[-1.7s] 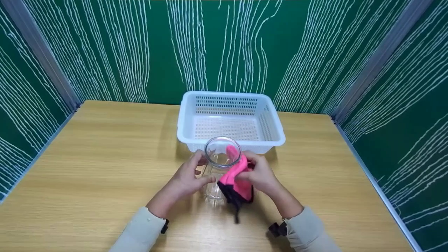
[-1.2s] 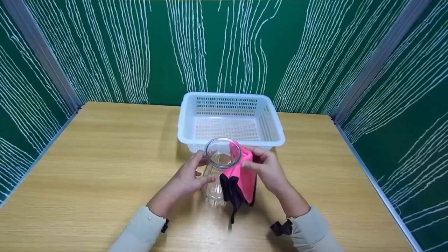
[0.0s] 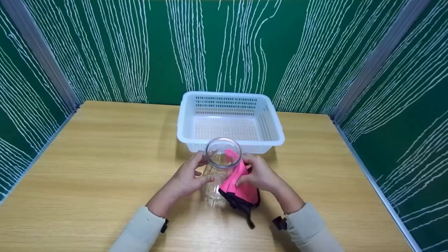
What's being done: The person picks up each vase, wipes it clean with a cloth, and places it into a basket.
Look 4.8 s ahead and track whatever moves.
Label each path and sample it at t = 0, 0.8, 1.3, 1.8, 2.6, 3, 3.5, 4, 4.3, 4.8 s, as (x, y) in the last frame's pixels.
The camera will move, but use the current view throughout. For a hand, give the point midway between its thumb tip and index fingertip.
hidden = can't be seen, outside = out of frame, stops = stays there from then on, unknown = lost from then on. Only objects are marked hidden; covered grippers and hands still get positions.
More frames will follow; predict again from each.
pink and black cloth: (239, 188) (244, 195) (243, 184) (241, 188) (244, 198) (238, 184) (232, 183) (240, 196) (241, 198) (238, 188)
right hand: (240, 173) (242, 178) (244, 163) (245, 171) (244, 181) (242, 162) (237, 165) (239, 177) (239, 179) (243, 168)

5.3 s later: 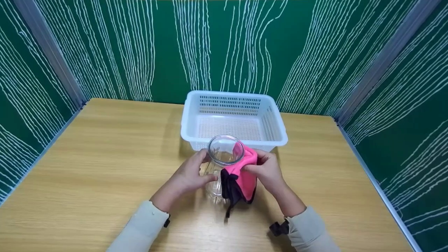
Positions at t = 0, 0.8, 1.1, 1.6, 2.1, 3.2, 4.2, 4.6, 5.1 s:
pink and black cloth: (240, 178) (242, 191) (245, 198) (242, 193) (236, 182) (244, 195) (237, 182) (239, 188) (247, 196)
right hand: (251, 159) (244, 174) (244, 183) (245, 173) (243, 163) (244, 175) (243, 163) (242, 168) (245, 176)

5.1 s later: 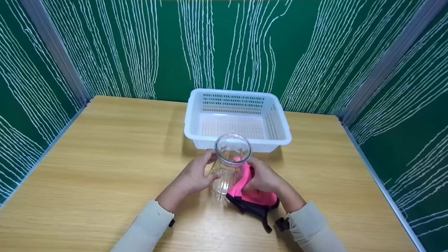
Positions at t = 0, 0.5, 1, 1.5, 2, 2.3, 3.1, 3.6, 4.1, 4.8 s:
pink and black cloth: (250, 195) (250, 197) (243, 184) (244, 190) (248, 200) (249, 198) (243, 180) (245, 190) (250, 199) (248, 193)
right hand: (248, 175) (247, 176) (250, 165) (248, 169) (248, 179) (249, 177) (250, 160) (248, 173) (249, 181) (249, 174)

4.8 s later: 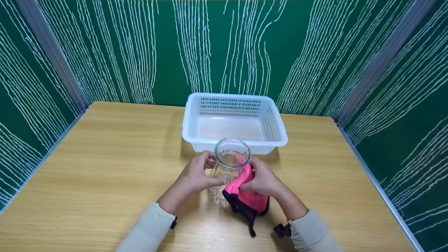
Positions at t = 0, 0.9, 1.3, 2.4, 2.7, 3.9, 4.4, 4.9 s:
pink and black cloth: (246, 194) (246, 191) (252, 201) (243, 189) (249, 198) (244, 187) (245, 193) (253, 205)

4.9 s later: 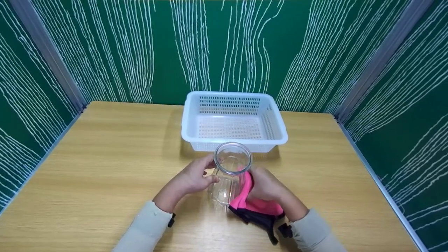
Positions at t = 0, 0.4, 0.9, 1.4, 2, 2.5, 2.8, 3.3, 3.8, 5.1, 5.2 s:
pink and black cloth: (253, 204) (253, 202) (246, 185) (244, 187) (253, 200) (253, 201) (248, 194) (244, 185) (241, 190) (250, 192) (249, 188)
right hand: (251, 182) (252, 182) (252, 162) (252, 169) (252, 181) (252, 180) (250, 174) (252, 162) (246, 170) (255, 173) (256, 168)

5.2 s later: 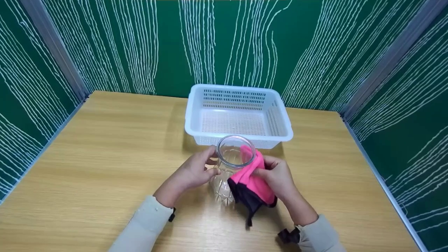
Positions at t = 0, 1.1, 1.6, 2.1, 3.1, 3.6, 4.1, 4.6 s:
pink and black cloth: (252, 184) (249, 184) (253, 194) (254, 199) (247, 180) (250, 184) (255, 198) (255, 200)
right hand: (260, 165) (256, 170) (258, 181) (257, 185) (256, 160) (256, 167) (256, 182) (255, 182)

